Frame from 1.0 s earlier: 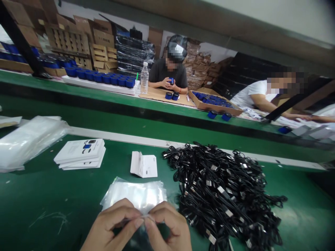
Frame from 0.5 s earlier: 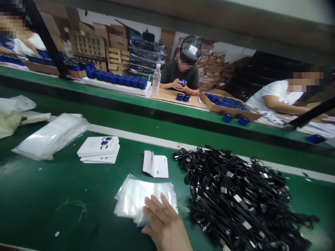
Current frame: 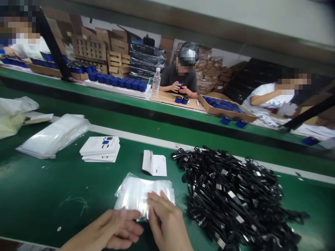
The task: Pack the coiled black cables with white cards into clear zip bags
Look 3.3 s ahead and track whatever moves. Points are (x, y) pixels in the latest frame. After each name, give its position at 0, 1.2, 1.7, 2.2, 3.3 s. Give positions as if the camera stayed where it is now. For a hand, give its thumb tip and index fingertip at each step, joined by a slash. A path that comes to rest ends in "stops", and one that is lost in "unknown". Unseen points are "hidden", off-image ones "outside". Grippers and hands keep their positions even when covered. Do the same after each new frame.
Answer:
clear zip bag: (147, 204) (147, 208) (146, 196) (152, 199) (131, 180)
right hand: (152, 212)/(141, 207) (167, 210)/(169, 185) (155, 212)/(157, 223) (149, 214)/(146, 222) (150, 154)/(157, 151)

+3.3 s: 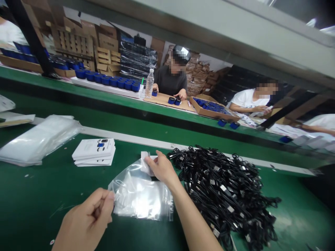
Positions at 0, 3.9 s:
right hand: (148, 156)/(154, 152) (182, 212)/(178, 206)

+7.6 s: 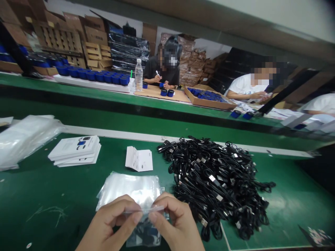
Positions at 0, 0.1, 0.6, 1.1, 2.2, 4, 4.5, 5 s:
left hand: (142, 208)/(142, 220) (143, 208)/(142, 223) (141, 208)/(142, 221) (142, 221)/(137, 232) (138, 212)/(138, 221) unknown
right hand: (151, 213)/(151, 218) (149, 215)/(148, 219) (149, 212)/(145, 219) (149, 220)/(150, 226) (148, 215)/(146, 224) (117, 238)/(107, 245) (146, 227)/(143, 208) (159, 226)/(148, 215)

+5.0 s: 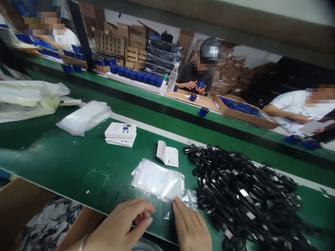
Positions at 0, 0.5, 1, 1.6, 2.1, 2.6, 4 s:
clear zip bag: (179, 204) (181, 202) (161, 184) (169, 176) (163, 171) (142, 150) (152, 135)
white printed card: hidden hidden hidden hidden hidden (164, 151) (152, 175)
left hand: (148, 218)/(151, 218) (169, 203)/(173, 203) (146, 177)/(142, 169) (167, 182)/(165, 189) (154, 175)/(152, 185) (130, 159)/(126, 169) (142, 148)/(140, 154)
right hand: (183, 215)/(172, 203) (183, 222)/(182, 206) (178, 196)/(176, 204) (168, 187)/(164, 192) (172, 175)/(168, 185) (165, 145)/(174, 142) (157, 176)/(161, 165)

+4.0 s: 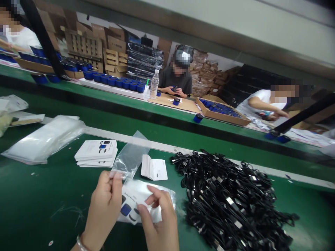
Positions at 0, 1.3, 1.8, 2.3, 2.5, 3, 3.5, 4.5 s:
clear zip bag: (131, 157) (135, 200) (135, 197) (136, 194) (134, 196) (138, 196) (146, 196) (156, 231)
white printed card: (134, 206) (134, 200) (134, 197) (134, 195) (133, 195) (136, 197) (145, 198) (156, 235)
coiled black cable: hidden hidden hidden hidden (188, 211) (159, 214) (149, 204) (154, 232)
right hand: (141, 205)/(144, 190) (154, 206)/(149, 208) (189, 209)/(183, 203) (240, 207)/(235, 189) (201, 209)/(205, 204) (168, 222)/(166, 223) (158, 212)/(151, 208) (172, 214)/(173, 224)

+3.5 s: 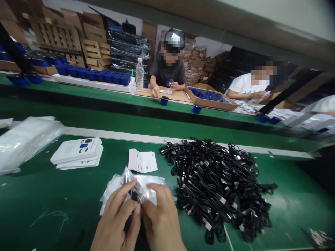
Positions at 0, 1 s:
clear zip bag: (132, 190) (140, 222)
white printed card: (131, 192) (140, 226)
coiled black cable: (136, 197) (138, 224)
left hand: (135, 208)/(138, 210) (138, 198)/(136, 207)
right hand: (145, 203)/(138, 200) (157, 203)/(158, 212)

